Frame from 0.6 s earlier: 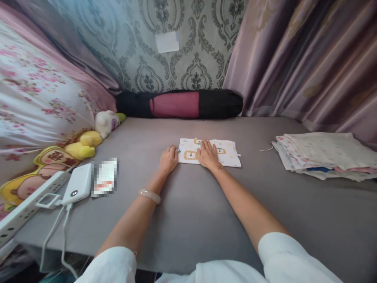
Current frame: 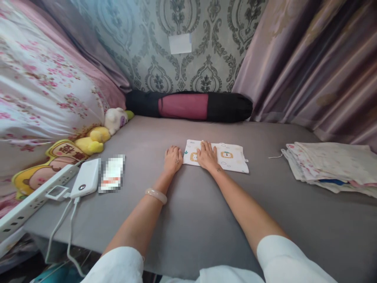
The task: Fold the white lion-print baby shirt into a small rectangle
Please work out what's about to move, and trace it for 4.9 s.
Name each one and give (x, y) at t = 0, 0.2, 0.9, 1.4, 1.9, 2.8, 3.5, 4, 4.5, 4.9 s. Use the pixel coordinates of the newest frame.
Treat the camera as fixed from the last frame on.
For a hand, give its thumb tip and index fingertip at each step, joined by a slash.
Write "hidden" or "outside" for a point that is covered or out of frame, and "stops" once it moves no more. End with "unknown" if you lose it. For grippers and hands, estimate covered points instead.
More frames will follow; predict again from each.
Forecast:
left hand: (180, 151)/(181, 149) (180, 151)/(181, 149) (179, 150)/(181, 148) (178, 149)/(180, 148) (181, 150)/(182, 146) (193, 159)/(194, 150) stops
right hand: (198, 149)/(202, 142) (199, 149)/(202, 142) (190, 148)/(194, 142) (183, 149)/(186, 142) (187, 148)/(187, 141) (204, 151)/(206, 144) (211, 152)/(214, 145) (217, 152)/(223, 145) (222, 153)/(227, 146) (222, 153)/(228, 147)

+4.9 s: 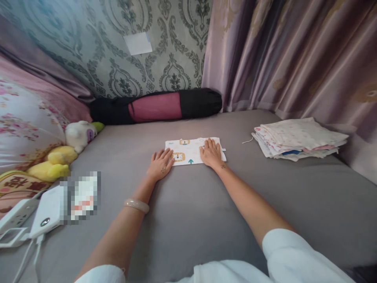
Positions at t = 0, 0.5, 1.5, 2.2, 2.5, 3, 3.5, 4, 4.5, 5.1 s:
white lion-print baby shirt: (193, 151) (193, 151) (195, 152) (194, 151) (194, 147) (196, 139) (196, 154) stops
left hand: (173, 159)/(173, 151) (175, 158)/(174, 152) (176, 146)/(178, 142) (174, 143)/(176, 141) (170, 137)/(171, 135) (168, 135)/(174, 132) (169, 163)/(174, 160) (166, 174)/(174, 170) (186, 155)/(188, 150) (194, 153)/(192, 146)

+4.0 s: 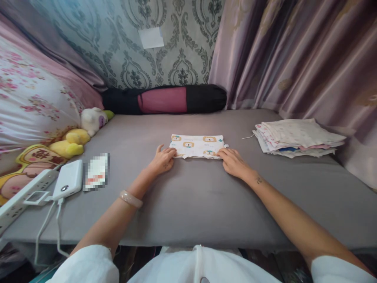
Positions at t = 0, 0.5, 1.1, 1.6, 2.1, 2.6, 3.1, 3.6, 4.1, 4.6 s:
left hand: (169, 160)/(176, 157) (188, 145)/(191, 140) (196, 144)/(194, 138) (193, 144)/(191, 138) (189, 143)/(185, 138) (185, 143)/(182, 139) (179, 142)/(177, 138) (173, 143)/(172, 139) (171, 146)/(170, 142) (172, 147)/(169, 142)
right hand: (226, 159)/(217, 157) (202, 145)/(200, 138) (197, 146)/(196, 138) (201, 143)/(201, 137) (205, 143)/(206, 137) (209, 143)/(210, 138) (214, 143)/(216, 138) (212, 141)/(215, 137) (204, 141)/(208, 137) (200, 143)/(204, 138)

